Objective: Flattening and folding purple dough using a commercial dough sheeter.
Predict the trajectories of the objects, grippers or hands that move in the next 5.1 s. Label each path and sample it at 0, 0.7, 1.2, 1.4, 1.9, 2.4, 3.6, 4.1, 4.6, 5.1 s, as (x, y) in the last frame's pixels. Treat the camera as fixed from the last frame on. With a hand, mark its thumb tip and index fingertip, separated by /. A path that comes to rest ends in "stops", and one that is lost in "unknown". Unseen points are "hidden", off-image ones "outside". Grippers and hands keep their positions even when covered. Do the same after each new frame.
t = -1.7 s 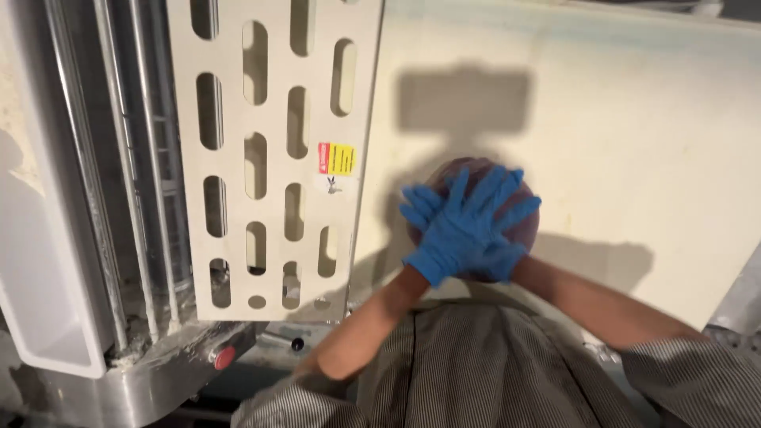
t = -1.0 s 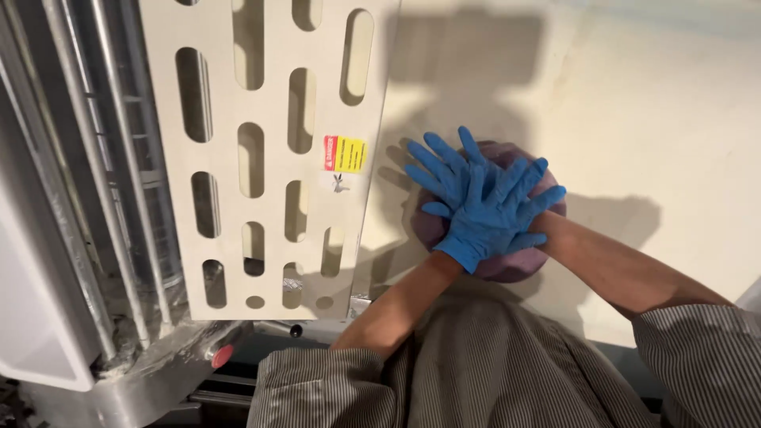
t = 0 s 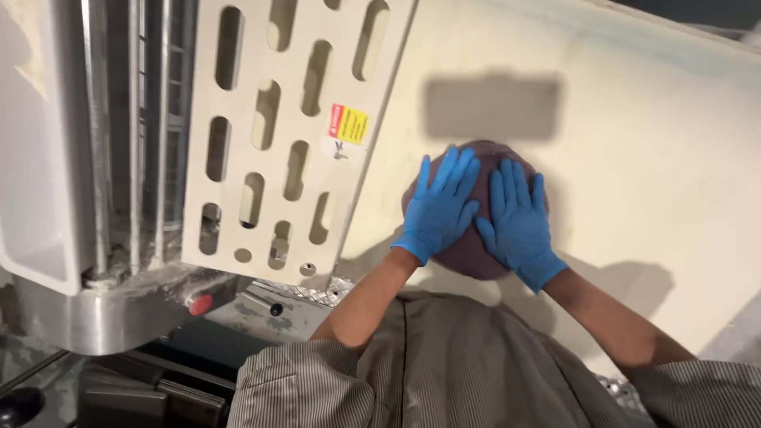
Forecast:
purple dough: (476, 209) (480, 184) (491, 187) (491, 197) (491, 197) (491, 197) (486, 199) (488, 200) (478, 189) (500, 171)
left hand: (475, 205)/(474, 162) (530, 160)/(543, 126) (240, 363)/(231, 366) (109, 425)/(72, 424) outside (210, 377)/(201, 367) (361, 324)/(374, 317) (462, 194)/(459, 153) (490, 182)/(469, 150) (478, 224)/(493, 161)
right hand: (478, 219)/(498, 173) (457, 234)/(482, 190) (394, 237)/(400, 210) (91, 155)/(62, 120) (83, 38)/(101, 34) (639, 184)/(627, 180) (447, 217)/(474, 194) (455, 209)/(479, 180) (506, 232)/(522, 201) (504, 227)/(558, 182)

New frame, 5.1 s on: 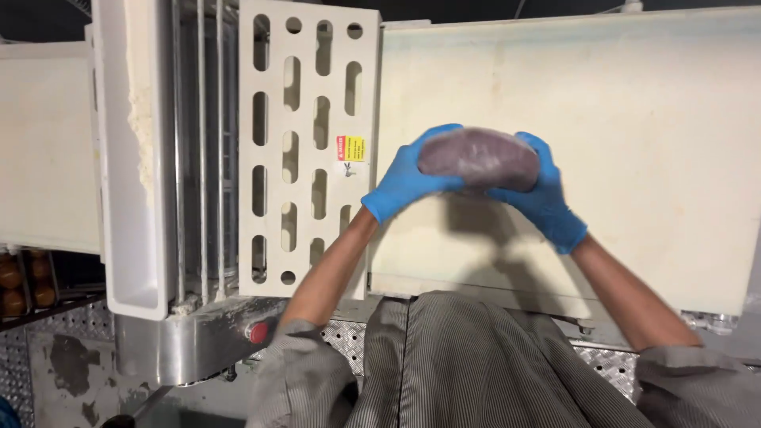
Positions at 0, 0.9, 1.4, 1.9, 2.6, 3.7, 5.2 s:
purple dough: (478, 160) (468, 197) (473, 197) (473, 216) (471, 181) (465, 194) (465, 184)
left hand: (461, 186)/(457, 139) (461, 200)/(443, 155) (452, 189)/(450, 176) (440, 209)/(435, 186) (470, 167)/(456, 126) (478, 149)/(484, 109) (462, 149)/(453, 102)
right hand: (489, 191)/(516, 142) (463, 200)/(461, 167) (455, 194)/(454, 174) (486, 206)/(492, 175) (461, 183)/(460, 161) (392, 171)/(374, 144) (435, 167)/(451, 124)

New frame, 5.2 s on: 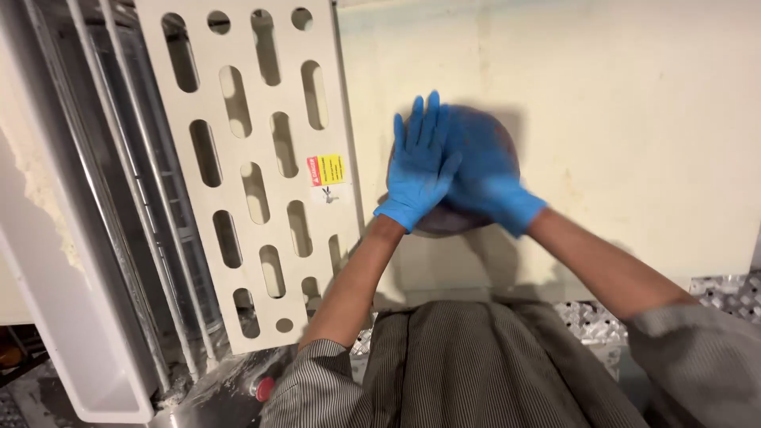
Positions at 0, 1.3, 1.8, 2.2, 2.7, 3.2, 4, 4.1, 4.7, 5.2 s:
purple dough: (454, 170) (472, 110) (489, 95) (155, 160) stops
lever with large black knob: hidden outside outside outside (135, 401) (134, 414) (140, 405) (135, 406) stops
thin lever with small black knob: hidden (334, 378) (334, 378) (334, 378) (337, 368) (345, 362) (357, 331) (352, 334) (340, 361) (344, 357)
left hand: (461, 156)/(444, 103) outside outside outside (119, 382)/(101, 373) (121, 393)/(106, 379) (117, 385)/(125, 380) (112, 386)/(122, 382) (107, 390)/(124, 390) (108, 392)/(122, 391)
right hand: (432, 178)/(442, 124) (439, 183)/(441, 141) (401, 218)/(420, 206) (330, 402)/(331, 381) (330, 376)/(348, 361) (337, 365)/(353, 358) (349, 336)/(356, 326) (344, 339)/(352, 330) (337, 369)/(346, 355) (340, 365)/(356, 358)

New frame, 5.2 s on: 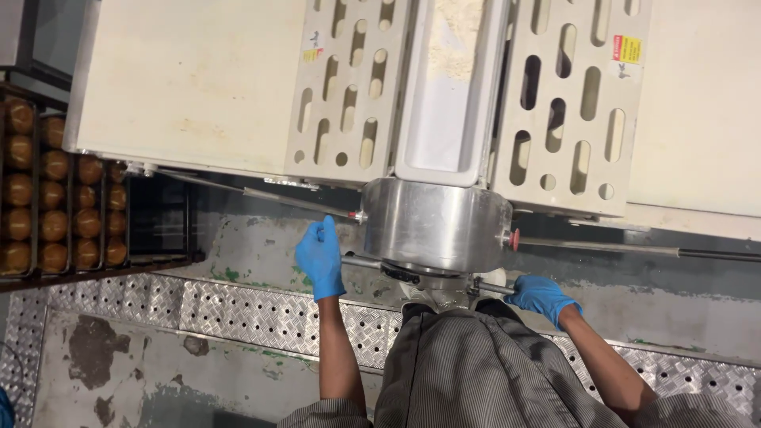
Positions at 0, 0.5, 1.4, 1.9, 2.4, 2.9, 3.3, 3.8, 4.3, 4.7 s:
lever with large black knob: (329, 254) (329, 258) (346, 295) (362, 299) (360, 299) (336, 275) (330, 256) (320, 260) stops
left hand: (329, 219)/(328, 232) (329, 219)/(331, 230) (358, 272)/(369, 286) (377, 276)/(381, 295) (366, 281)/(369, 304) (350, 258)/(353, 275) (344, 228)/(338, 242) (322, 229)/(331, 240) (308, 222)/(318, 221) (275, 126)/(268, 139)
right hand: (507, 299)/(521, 299) (506, 299)/(523, 300) (503, 282)/(506, 280) (502, 285)/(505, 283) (498, 287)/(503, 286) (511, 293)/(512, 291) (509, 297)/(520, 294) (504, 287)/(510, 284) (498, 290)/(502, 284) (508, 279)/(506, 273)

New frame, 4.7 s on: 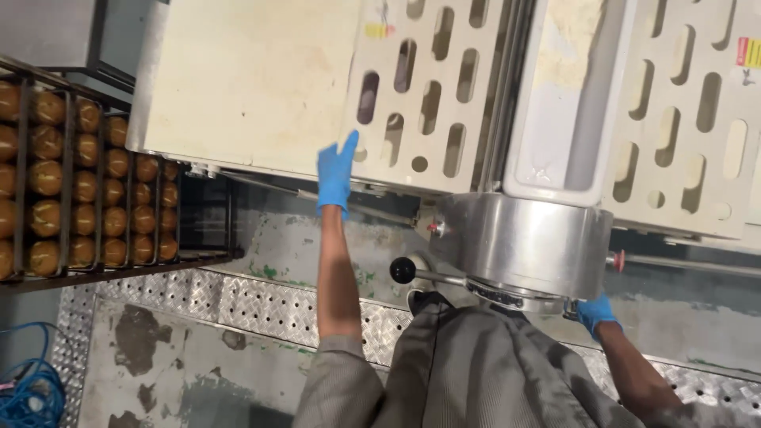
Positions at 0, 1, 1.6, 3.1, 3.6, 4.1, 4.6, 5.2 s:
thin lever with small black knob: (580, 309) (589, 328) (578, 327) (567, 324) (567, 321) (570, 320) (583, 322) (590, 324)
left hand: (355, 135)/(342, 147) (367, 151)/(367, 173) (363, 148)/(364, 168) (402, 264)/(404, 250) (425, 257)/(418, 271) (422, 256)/(415, 271) (425, 254)/(416, 270) (426, 253)/(421, 267)
right hand: (574, 300)/(570, 293) (580, 319)/(591, 322) (567, 307)/(574, 301) (558, 314)/(565, 312) (556, 310)/(566, 307) (567, 314)/(570, 313) (576, 326)/(591, 323) (579, 325)/(590, 321)

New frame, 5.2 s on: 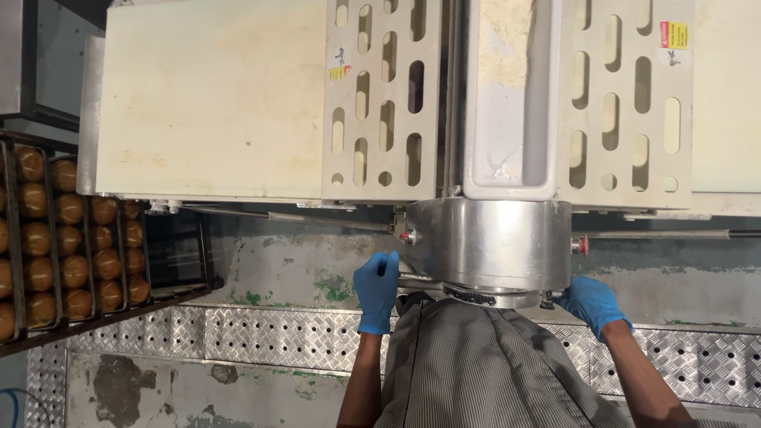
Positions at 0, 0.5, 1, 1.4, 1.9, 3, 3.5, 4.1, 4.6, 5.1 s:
lever with large black knob: (385, 277) (384, 279) (383, 280) (382, 281) (382, 278) (388, 290) (408, 299) stops
thin lever with small black knob: (564, 295) (560, 296) (551, 296) (549, 293) (554, 290) (554, 289) (546, 287) (542, 288) (555, 285) (556, 287)
left hand: (394, 254)/(391, 268) (394, 257)/(392, 272) (391, 257)/(392, 272) (389, 257)/(392, 272) (390, 256)/(392, 268) (350, 268)/(365, 296) (380, 280)/(390, 313) stops
right hand: (553, 298)/(564, 292) (544, 275)/(546, 265) (541, 287)/(545, 282) (537, 285)/(543, 279) (551, 297)/(564, 291) (546, 289)/(549, 284) (540, 285)/(539, 280) (538, 286)/(546, 283) (548, 297)/(561, 290) (548, 297)/(564, 293)

